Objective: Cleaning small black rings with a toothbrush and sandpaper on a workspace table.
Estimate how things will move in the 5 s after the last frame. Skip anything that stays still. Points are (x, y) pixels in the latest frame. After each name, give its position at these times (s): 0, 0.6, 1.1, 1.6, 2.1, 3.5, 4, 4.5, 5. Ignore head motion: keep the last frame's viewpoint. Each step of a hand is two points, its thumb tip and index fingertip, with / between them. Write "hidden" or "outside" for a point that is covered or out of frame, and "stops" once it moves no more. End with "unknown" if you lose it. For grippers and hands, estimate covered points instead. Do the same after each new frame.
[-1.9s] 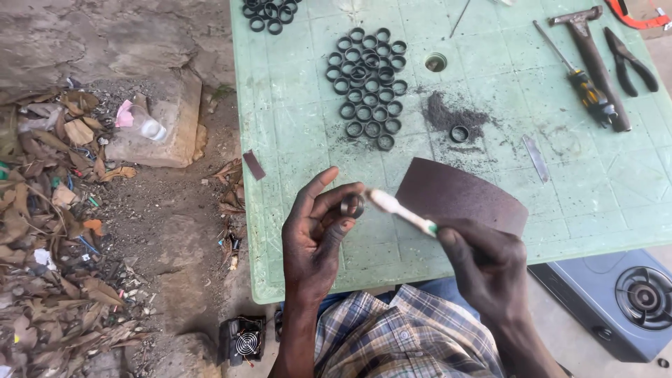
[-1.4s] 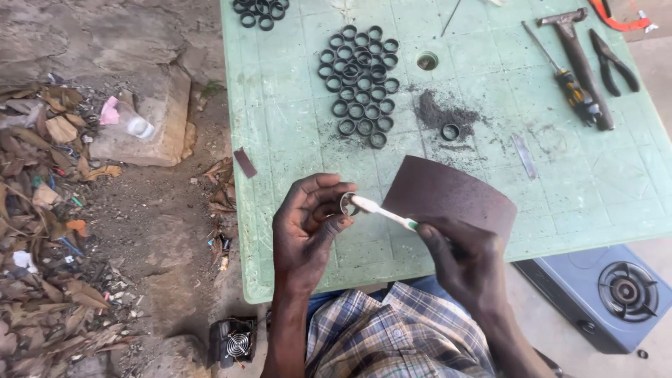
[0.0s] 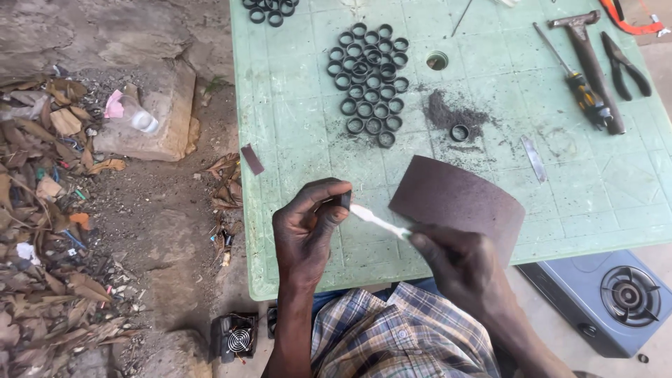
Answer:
white and green toothbrush: (386, 226) (407, 221) (373, 233) (370, 237) (416, 221) (420, 246) (404, 232) (428, 229) (398, 242)
small black ring: (343, 200) (338, 210) (338, 211) (333, 206) (290, 98) hidden hidden hidden hidden
small black ring: hidden (327, 257) (327, 257) (327, 257) (327, 257) (352, 240) (362, 221) stops
left hand: (347, 210)/(343, 187) (342, 221)/(336, 195) (340, 222)/(327, 183) (341, 218)/(326, 192) (288, 102)/(282, 84) (355, 252)/(353, 223) (368, 236)/(363, 205) (363, 233)/(355, 203) (361, 235)/(348, 204)
right hand: (416, 244)/(410, 241) (431, 245)/(409, 262) (407, 239)/(395, 237) (408, 252)/(382, 277) (447, 233)/(430, 249) (458, 256)/(449, 236) (438, 246)/(427, 231) (445, 253)/(424, 266) (434, 241)/(425, 240)

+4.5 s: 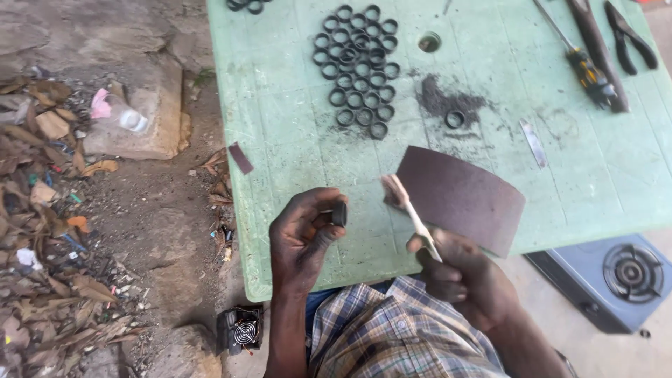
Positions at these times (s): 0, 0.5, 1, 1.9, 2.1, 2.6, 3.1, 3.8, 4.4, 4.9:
white and green toothbrush: (416, 218) (385, 233) (383, 230) (403, 225) (382, 231) (359, 237) (377, 244) (408, 217) (377, 239) (385, 219)
small black ring: (339, 214) (343, 218) (336, 224) (328, 217) (330, 221) (313, 211) (289, 211) (324, 211) (331, 216) (321, 214)
left hand: (347, 227)/(338, 195) (345, 229)/(331, 197) (341, 237)/(329, 190) (335, 231)/(324, 205) (341, 231)/(325, 213) (303, 210)/(315, 206) (279, 206)/(283, 204) (317, 216)/(324, 191) (330, 225)/(330, 198) (318, 227)/(318, 198)
right hand: (433, 242)/(412, 257) (421, 231)/(413, 230) (416, 233)/(409, 235) (431, 237)/(419, 263) (415, 241)/(405, 247) (394, 249)/(385, 248) (407, 255)/(402, 253) (439, 233)/(433, 219) (412, 239)/(399, 246) (418, 233)/(405, 233)

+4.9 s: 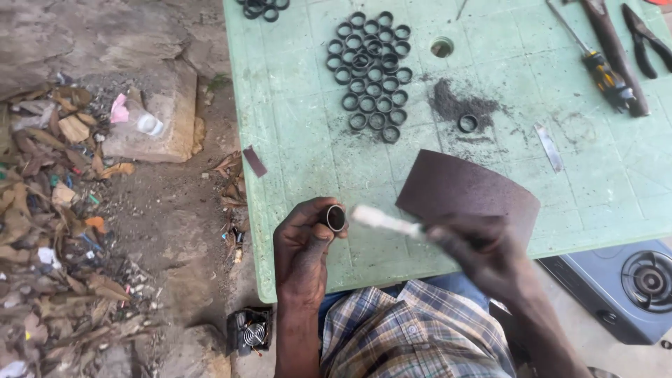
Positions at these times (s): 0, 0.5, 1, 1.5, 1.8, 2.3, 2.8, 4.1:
white and green toothbrush: (397, 225) (383, 230) (425, 183) (359, 211) (407, 179) (396, 212) (389, 228) (406, 226)
small black ring: (334, 218) (341, 228) (348, 223) (367, 225) (362, 225) (351, 221) (346, 226) (343, 216)
left hand: (331, 231)/(331, 203) (348, 240)/(328, 195) (358, 242)/(331, 194) (382, 242)/(354, 190) (372, 246)/(348, 196) (356, 240)/(339, 191) (349, 237)/(345, 208) (332, 231)/(335, 216)
right hand: (429, 239)/(416, 239) (425, 232)/(419, 229) (429, 216)/(425, 206) (392, 222)/(396, 221) (436, 212)/(433, 224) (434, 228)/(429, 228) (428, 237)/(422, 226) (428, 242)/(419, 238)

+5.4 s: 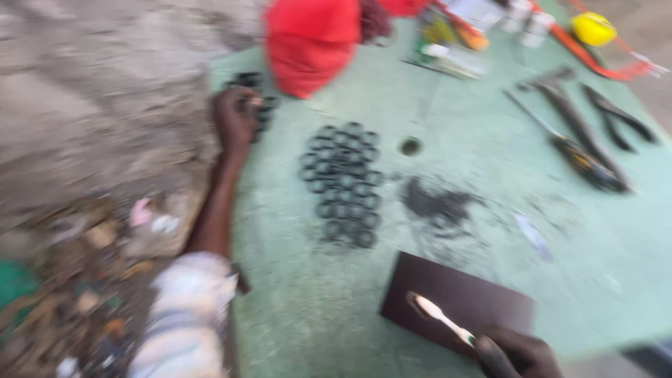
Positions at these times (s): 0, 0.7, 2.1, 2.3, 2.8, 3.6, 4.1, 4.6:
white and green toothbrush: (449, 323) (597, 355) (384, 348) (389, 352) (376, 353) (368, 353) (371, 366) (361, 357)
small black ring: (443, 222) (443, 222) (344, 329) (338, 334) (338, 336) (329, 342) (322, 346) (322, 345)
left hand: (256, 98)/(253, 97) (435, 223)/(444, 226) (336, 347)/(350, 319) (330, 361)/(342, 321) (332, 362)/(335, 325) (318, 367)/(327, 330) (317, 370)/(318, 337) (313, 363)/(318, 343)
right hand: (477, 338)/(471, 343) outside (419, 372)/(411, 356) (426, 374)/outside (430, 373)/(401, 357) (419, 373)/(391, 356) outside (408, 372)/(385, 354)

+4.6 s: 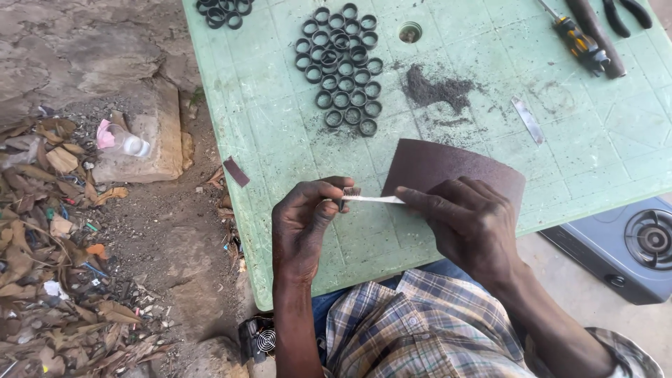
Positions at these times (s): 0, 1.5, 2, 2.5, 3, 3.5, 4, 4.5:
white and green toothbrush: (378, 200) (379, 217) (377, 204) (378, 238) (365, 221) (367, 244) (380, 228) (356, 210)
small black ring: (338, 198) (337, 207) (335, 211) (333, 210) (317, 216) (304, 213) (301, 208) (316, 205)
left hand: (335, 201)/(337, 190) (335, 215)/(316, 182) (336, 224)/(317, 179) (335, 224)/(335, 198) (312, 218)/(301, 209) (289, 209)/(301, 201) (288, 203)/(297, 200) (310, 209)/(320, 190)
right hand: (423, 208)/(402, 192) (409, 226)/(403, 220) (406, 219)/(403, 217) (404, 232)/(395, 264) (392, 240)/(386, 234) (395, 256)/(386, 248) (408, 245)/(401, 237) (388, 216)/(378, 211)

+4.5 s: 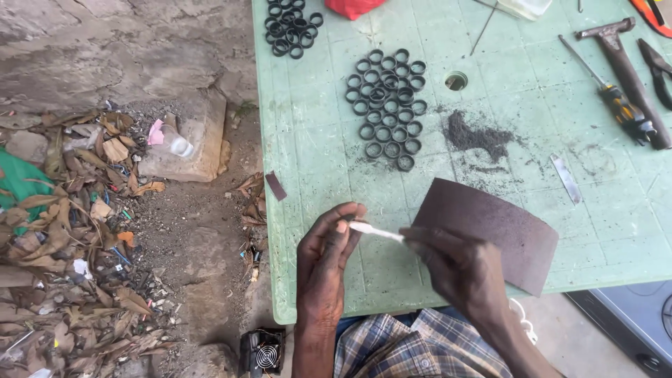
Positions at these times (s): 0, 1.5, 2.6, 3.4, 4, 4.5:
white and green toothbrush: (384, 233) (419, 211) hidden hidden hidden (368, 217)
small black ring: (349, 222) (265, 23) hidden hidden hidden hidden
left hand: (343, 224)/(353, 209) (272, 17)/outside (397, 233)/(392, 166) (482, 284)/(496, 209) (331, 197)/(365, 148) (336, 174)/(325, 144)
right hand: (415, 243)/(406, 237) (437, 229)/(428, 214) (384, 261)/(379, 222) (463, 189)/(385, 166) (416, 274)/(368, 210) (448, 238)/(379, 212)

